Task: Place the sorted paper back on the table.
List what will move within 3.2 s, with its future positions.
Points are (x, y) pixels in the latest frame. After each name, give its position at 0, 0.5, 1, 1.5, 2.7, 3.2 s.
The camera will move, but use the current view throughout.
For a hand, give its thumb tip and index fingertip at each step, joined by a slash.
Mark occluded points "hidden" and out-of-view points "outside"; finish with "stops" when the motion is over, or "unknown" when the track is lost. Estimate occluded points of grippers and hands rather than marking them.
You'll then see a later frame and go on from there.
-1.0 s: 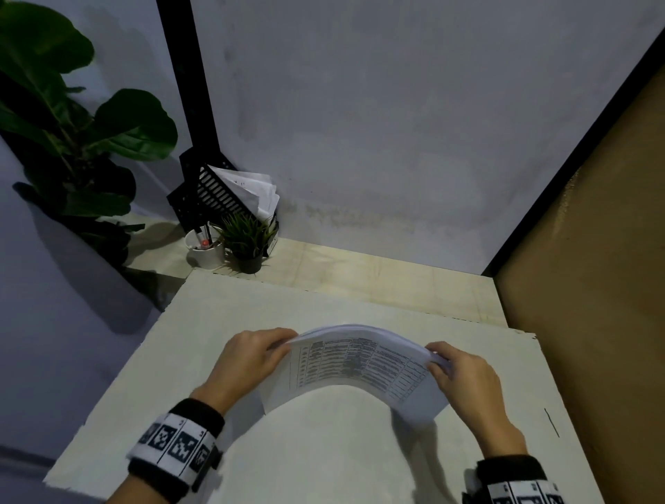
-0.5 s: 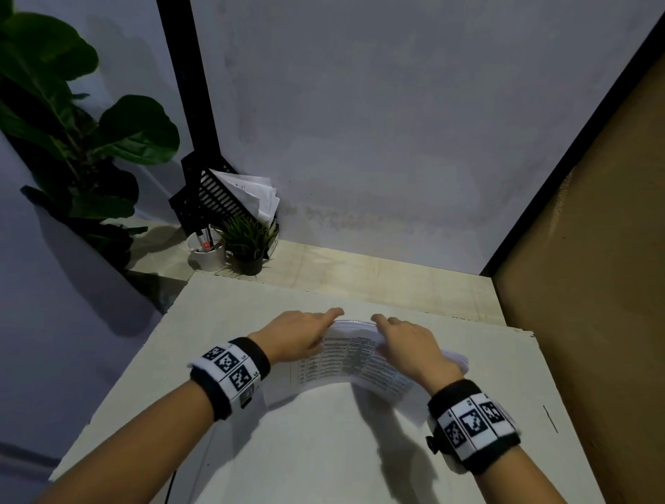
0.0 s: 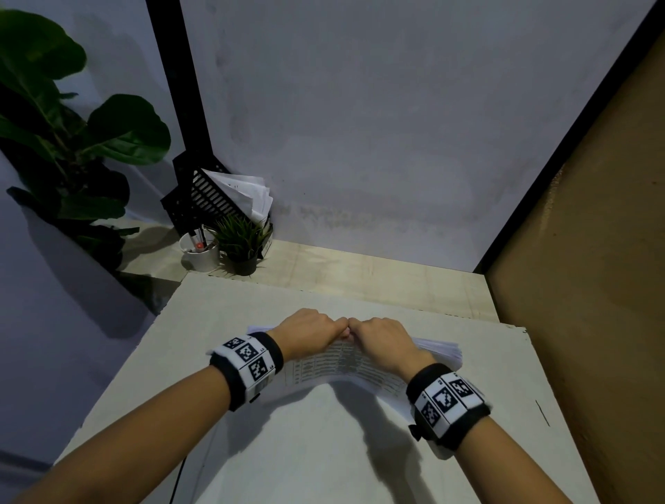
stack of printed white paper: (345, 360) (349, 360) (353, 350) (339, 329) (348, 337) (429, 384)
left hand: (346, 334)/(339, 325) (298, 341)/(290, 337) (372, 313)/(369, 306) (313, 276)/(330, 263) (298, 340)/(305, 332) (389, 362)/(384, 360)
right hand: (348, 331)/(354, 330) (421, 349)/(434, 350) (395, 296)/(410, 299) (441, 292)/(441, 300) (386, 358)/(382, 352) (466, 388)/(471, 387)

